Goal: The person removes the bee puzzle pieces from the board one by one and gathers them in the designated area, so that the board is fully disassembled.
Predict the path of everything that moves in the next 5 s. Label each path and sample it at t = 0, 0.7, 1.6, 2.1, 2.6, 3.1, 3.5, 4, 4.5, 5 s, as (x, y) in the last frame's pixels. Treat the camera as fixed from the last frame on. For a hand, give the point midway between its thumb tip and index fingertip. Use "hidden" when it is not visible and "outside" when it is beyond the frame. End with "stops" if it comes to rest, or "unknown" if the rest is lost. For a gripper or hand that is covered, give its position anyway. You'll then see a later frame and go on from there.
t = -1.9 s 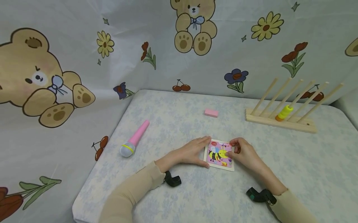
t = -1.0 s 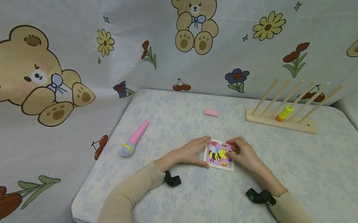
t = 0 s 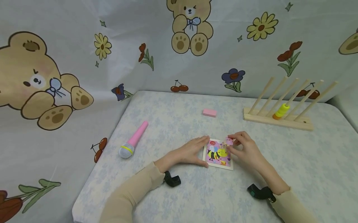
pink corner puzzle piece: (229, 142) (278, 149) (274, 149) stops
yellow and pink puzzle piece: (225, 154) (225, 154) (225, 154) (225, 154) (225, 154) (225, 154) (224, 153) (224, 153) (225, 150) (260, 149)
right hand: (232, 143) (281, 149) (242, 151) (227, 155) (228, 155) (229, 156) (228, 156) (228, 156) (230, 153) (264, 149)

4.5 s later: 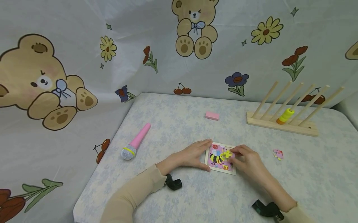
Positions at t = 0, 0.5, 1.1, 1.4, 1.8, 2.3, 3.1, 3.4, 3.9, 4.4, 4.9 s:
yellow and pink puzzle piece: (228, 154) (264, 153) (288, 174) (289, 175) (288, 172) stops
right hand: (233, 157) (268, 154) (292, 174) (292, 174) (292, 172) (292, 171) (231, 163) (230, 165) stops

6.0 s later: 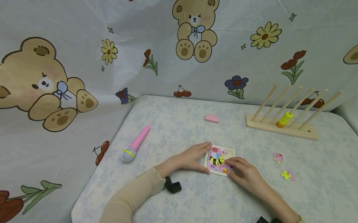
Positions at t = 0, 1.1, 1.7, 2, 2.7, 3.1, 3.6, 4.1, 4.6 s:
pink puzzle piece with honey pot: (227, 169) (227, 168) (227, 167) (233, 165) (288, 194) stops
right hand: (230, 170) (230, 169) (231, 167) (236, 165) (287, 193) (288, 193) (288, 188) (253, 154) (226, 151)

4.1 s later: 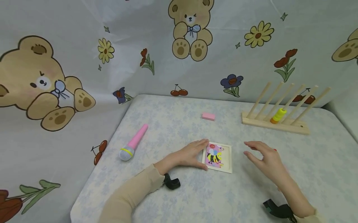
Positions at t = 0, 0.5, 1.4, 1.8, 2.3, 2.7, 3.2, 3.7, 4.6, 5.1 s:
pink puzzle piece with red and blue marks: (217, 149) (217, 149) (216, 148) (216, 148) (216, 148) (216, 148) (216, 147) (216, 148) (242, 145) (252, 152)
right hand: (248, 149) (222, 147) (220, 149) (220, 149) (221, 149) (220, 149) (220, 149) (220, 149) (246, 146) (257, 153)

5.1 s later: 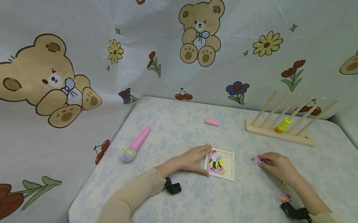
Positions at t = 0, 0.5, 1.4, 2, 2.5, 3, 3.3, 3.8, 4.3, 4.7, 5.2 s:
yellow, black and blue striped puzzle piece: (219, 163) (219, 163) (219, 163) (218, 162) (218, 162) (219, 162) (219, 162) (220, 161) (239, 160) (263, 168) (263, 171)
right hand: (261, 162) (260, 156) (222, 163) (221, 162) (222, 162) (221, 162) (222, 162) (223, 160) (242, 157) (265, 166) (265, 169)

